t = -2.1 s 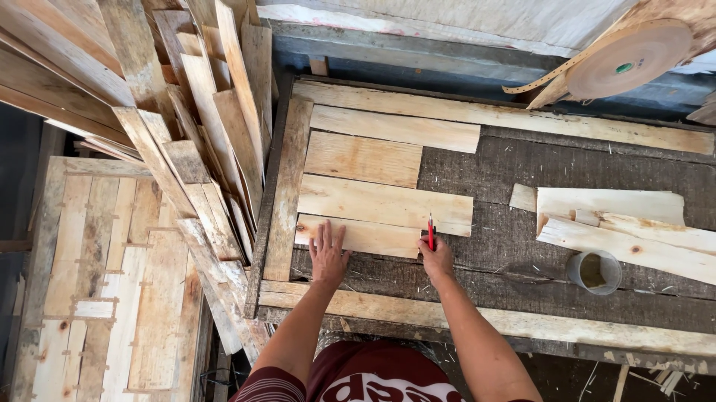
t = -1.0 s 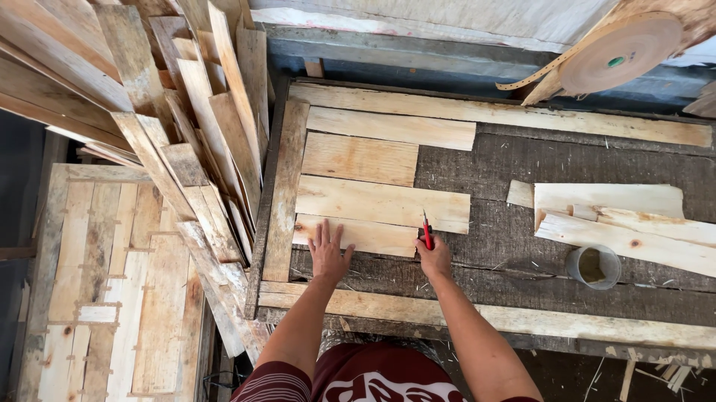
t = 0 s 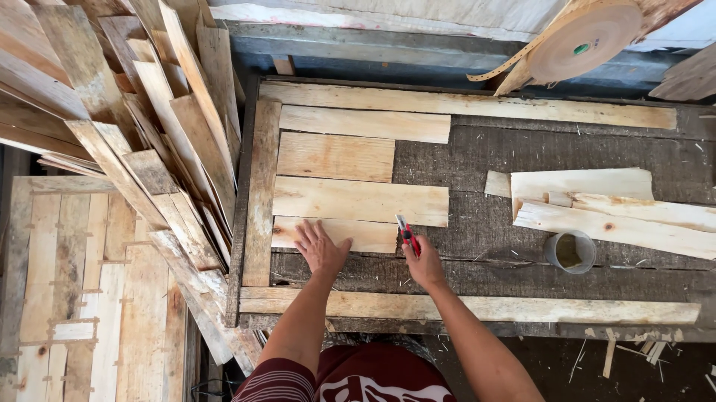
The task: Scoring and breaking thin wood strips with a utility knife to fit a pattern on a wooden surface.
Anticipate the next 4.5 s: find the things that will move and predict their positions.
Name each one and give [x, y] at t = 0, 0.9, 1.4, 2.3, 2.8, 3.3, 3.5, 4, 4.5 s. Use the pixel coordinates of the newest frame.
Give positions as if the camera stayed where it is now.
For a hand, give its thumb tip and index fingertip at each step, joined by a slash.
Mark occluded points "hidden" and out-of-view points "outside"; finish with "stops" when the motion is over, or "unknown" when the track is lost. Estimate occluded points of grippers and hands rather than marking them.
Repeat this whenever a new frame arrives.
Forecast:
red utility knife: [409, 239] [387, 242] [379, 241] [381, 245] hidden hidden hidden hidden [391, 239]
right hand: [403, 245]/[409, 247] [394, 256]/[387, 232] [388, 253]/[378, 231] [391, 256]/[378, 233] [397, 264]/[384, 240] [401, 267]/[389, 247] [403, 271]/[390, 248] [408, 268]/[393, 249] [392, 248]/[396, 245]

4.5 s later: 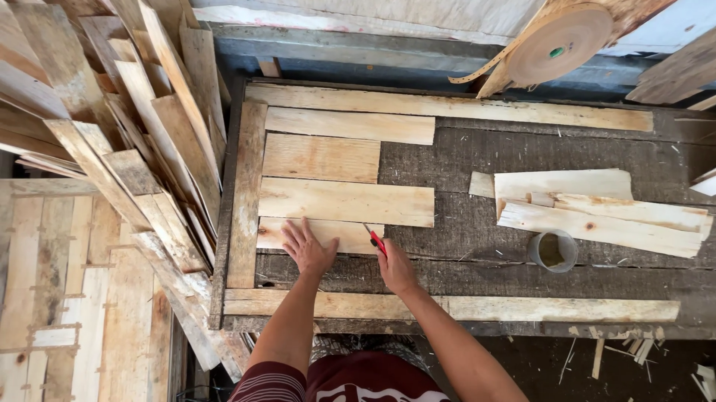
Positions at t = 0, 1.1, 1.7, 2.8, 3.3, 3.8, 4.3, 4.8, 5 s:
red utility knife: [377, 241] [372, 236] [388, 234] [388, 233] [396, 249] [385, 260] [385, 259] hidden hidden
left hand: [338, 240]/[301, 217] [336, 246]/[305, 219] [335, 246]/[304, 221] [336, 246]/[305, 220] [336, 248]/[334, 223] [351, 248]/[338, 226] [350, 247]/[338, 226] [369, 247]/[333, 225] [368, 246]/[332, 224]
right hand: [378, 250]/[381, 247] [371, 244]/[373, 231] [382, 241]/[385, 239] [384, 241]/[386, 236] [394, 256]/[397, 251] [393, 274]/[385, 250] [396, 275]/[383, 250] stops

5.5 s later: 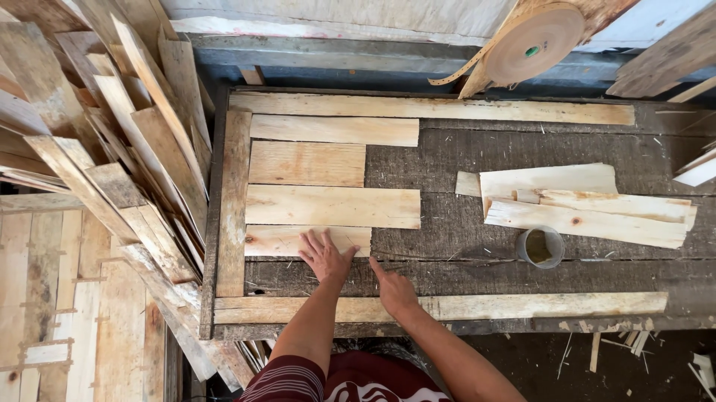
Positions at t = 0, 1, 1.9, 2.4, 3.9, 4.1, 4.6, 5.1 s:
red utility knife: hidden [370, 241] [389, 247] [376, 251] hidden hidden hidden [376, 256]
left hand: [360, 248]/[322, 228] [347, 253]/[325, 228] [333, 252]/[322, 232] [350, 247]/[320, 231] [360, 246]/[317, 224] stops
right hand: [392, 283]/[374, 257] [376, 256]/[373, 233] [387, 257]/[391, 238] [385, 264]/[381, 242] [390, 269]/[371, 248] [388, 270]/[369, 249] [387, 270]/[371, 248] [384, 271]/[377, 247]

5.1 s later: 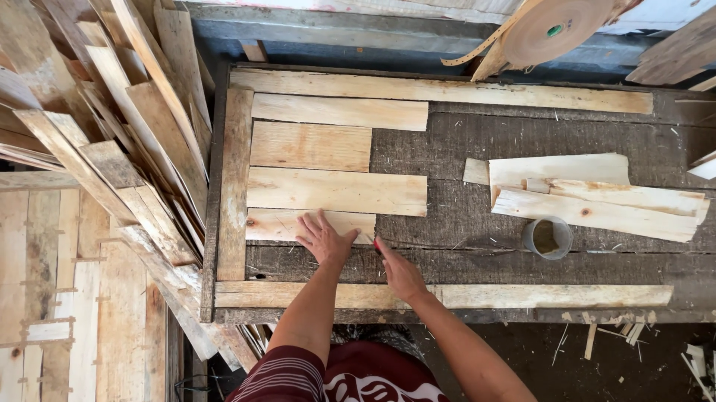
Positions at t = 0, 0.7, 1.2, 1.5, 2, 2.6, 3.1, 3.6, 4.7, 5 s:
red utility knife: [377, 245] [380, 229] [383, 229] [390, 230] [416, 241] [437, 240] [535, 223] [547, 232] [488, 181] [524, 167]
short narrow wood strip with knot: [311, 226] [309, 227] [307, 227] [305, 227] [353, 195] stops
small plastic cup: [548, 237] [548, 237] [548, 237] [548, 237] [548, 237] [548, 237] [548, 237] [549, 221] [478, 190] [478, 206]
left hand: [360, 233]/[316, 209] [359, 234]/[315, 211] [346, 235]/[316, 212] [339, 235]/[321, 214] [357, 257]/[357, 252] [384, 248]/[378, 247] [455, 237]/[449, 230] [505, 229]/[492, 221] [432, 154]/[434, 164] [472, 164]/[466, 164]
right hand: [385, 260]/[379, 236] [370, 243]/[385, 238] [376, 240]/[384, 239] [383, 238]/[385, 237] [404, 249]/[418, 246] [430, 244]/[437, 243] [526, 226]/[536, 225] [537, 231]/[537, 233] [483, 192]/[487, 190] [520, 169]/[520, 168]

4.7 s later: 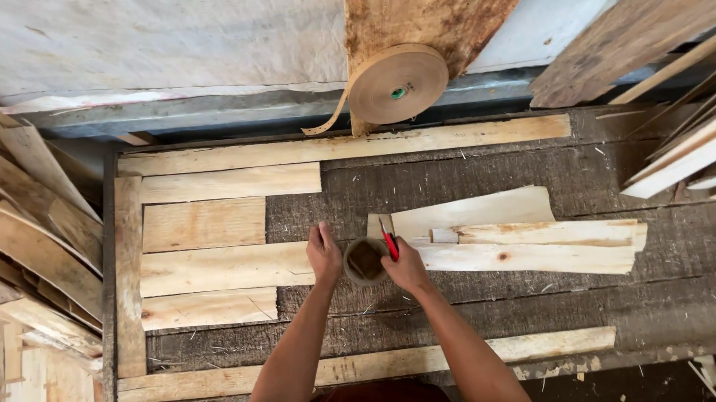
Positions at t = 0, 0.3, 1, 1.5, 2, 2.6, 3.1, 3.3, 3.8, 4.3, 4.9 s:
red utility knife: [389, 242] [428, 221] [412, 213] [412, 200] [469, 216] [469, 231] [462, 223] [461, 222] [460, 231] [466, 233] [458, 230]
small plastic cup: [366, 261] [369, 281] stops
wide pale veneer sheet: [472, 212] [472, 212] [468, 214] [445, 201] [427, 202] [417, 201] [397, 188] [397, 188] [404, 203] [390, 215] [380, 216]
pale veneer sheet with slanted end: hidden hidden hidden hidden [462, 213] [462, 200] [471, 196] stops
left hand: [323, 223]/[332, 230] [372, 225]/[370, 224] [384, 243]/[380, 237] [379, 221]/[380, 222] [344, 218]/[354, 209] [354, 227]/[353, 220] [330, 222]/[320, 218] [330, 221]/[322, 213] [328, 223]/[321, 211] [316, 227]/[306, 216] [301, 232]/[297, 218]
right hand: [384, 255]/[390, 250] [422, 225]/[425, 222] [418, 222]/[422, 213] [412, 203]/[416, 192] [457, 215]/[465, 204] [473, 218]/[468, 213] [450, 222]/[450, 217] [449, 221]/[446, 217] [459, 218]/[450, 221] [452, 222]/[450, 226] [443, 225]/[442, 226]

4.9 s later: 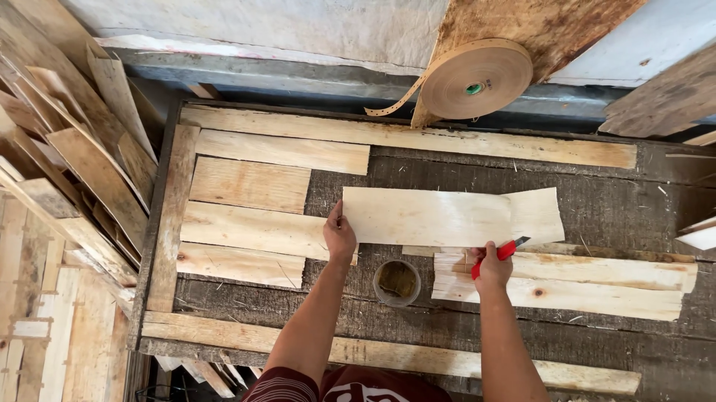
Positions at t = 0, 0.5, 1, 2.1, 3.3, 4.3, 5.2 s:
red utility knife: [505, 251] [505, 252] [478, 233] [318, 265] [319, 289] [312, 298] [293, 240]
short narrow wood strip with knot: [241, 265] [241, 265] [241, 265] [245, 268] [244, 303] [238, 308] [244, 315]
wide pale veneer sheet: [426, 218] [427, 219] [420, 217] [409, 230] stops
left hand: [343, 217]/[340, 201] [344, 217]/[342, 202] [339, 228]/[337, 217] [226, 276]/[229, 262] [242, 303]/[244, 286] [240, 309]/[240, 293] [243, 262]/[246, 222]
right hand: [490, 242]/[488, 243] [487, 241]/[488, 246] [463, 233]/[466, 236] [305, 271]/[311, 272] [309, 299]/[314, 302] [304, 311]/[312, 310] [295, 270]/[298, 226]

